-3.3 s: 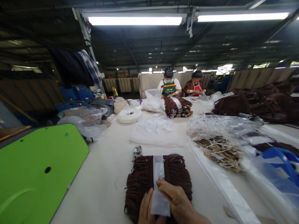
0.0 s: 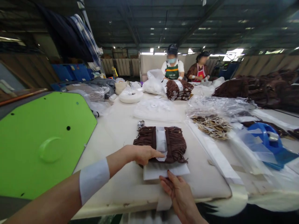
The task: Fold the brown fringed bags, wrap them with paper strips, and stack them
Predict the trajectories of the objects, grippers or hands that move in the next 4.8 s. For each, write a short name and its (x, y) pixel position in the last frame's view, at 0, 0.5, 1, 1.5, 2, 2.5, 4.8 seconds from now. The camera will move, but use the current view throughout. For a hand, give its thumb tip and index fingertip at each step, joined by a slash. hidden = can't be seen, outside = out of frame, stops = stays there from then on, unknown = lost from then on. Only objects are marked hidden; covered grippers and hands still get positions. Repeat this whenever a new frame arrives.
white folded paper sheet: (166, 171) (162, 166) (166, 168) hidden hidden hidden hidden
right hand: (169, 171)/(171, 175) (160, 165)/(162, 168) (159, 172)/(158, 178) (172, 165)/(169, 158) (169, 164)/(163, 159) (167, 169)/(166, 168) unknown

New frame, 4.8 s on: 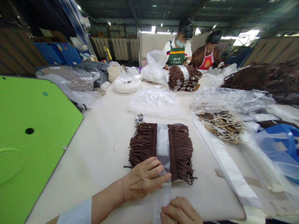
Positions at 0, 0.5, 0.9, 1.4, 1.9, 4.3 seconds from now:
translucent paper strip: (163, 156) (167, 157) (167, 157) (166, 152) (166, 148) (166, 144)
left hand: (161, 185)/(169, 176) (162, 182)/(174, 178) (158, 193)/(173, 178) (163, 177)/(163, 175) (165, 162)/(166, 164) (165, 160)/(173, 151)

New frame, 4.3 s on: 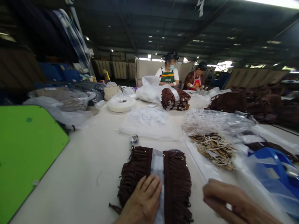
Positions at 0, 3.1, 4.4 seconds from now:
brown fringed bag: (156, 187) (156, 165) (156, 158)
translucent paper strip: (158, 174) (158, 163) (158, 160)
right hand: (209, 205)/(212, 214) (170, 160)/(162, 152) (153, 148)/(150, 151)

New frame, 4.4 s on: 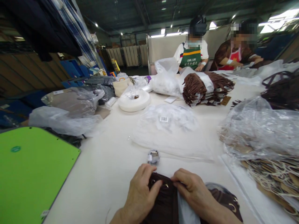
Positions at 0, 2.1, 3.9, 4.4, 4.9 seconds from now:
brown fringed bag: (185, 208) outside (176, 198) (182, 201) (172, 203)
translucent paper strip: (187, 213) outside hidden hidden hidden
small plastic-wrapped strap coil: (154, 157) (152, 158) (169, 182) (169, 189) (172, 195)
left hand: (157, 180)/(156, 170) (145, 160)/(143, 161) (156, 176)/(162, 174) (158, 182)/(168, 187) (171, 212)/(174, 190)
right hand: (177, 183)/(172, 186) outside unknown

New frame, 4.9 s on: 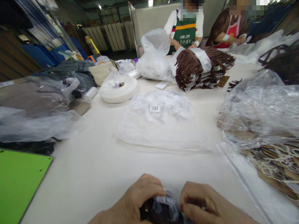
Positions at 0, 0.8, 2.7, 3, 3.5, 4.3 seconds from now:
brown fringed bag: (164, 218) (171, 223) outside outside outside outside
small plastic-wrapped strap coil: (164, 205) (162, 214) hidden hidden hidden hidden
left hand: outside/(166, 201) outside (170, 216)/(159, 210) (171, 197)/(156, 195) outside outside
right hand: (184, 208)/(182, 213) (174, 205)/(164, 207) outside (199, 217)/(200, 207) outside outside

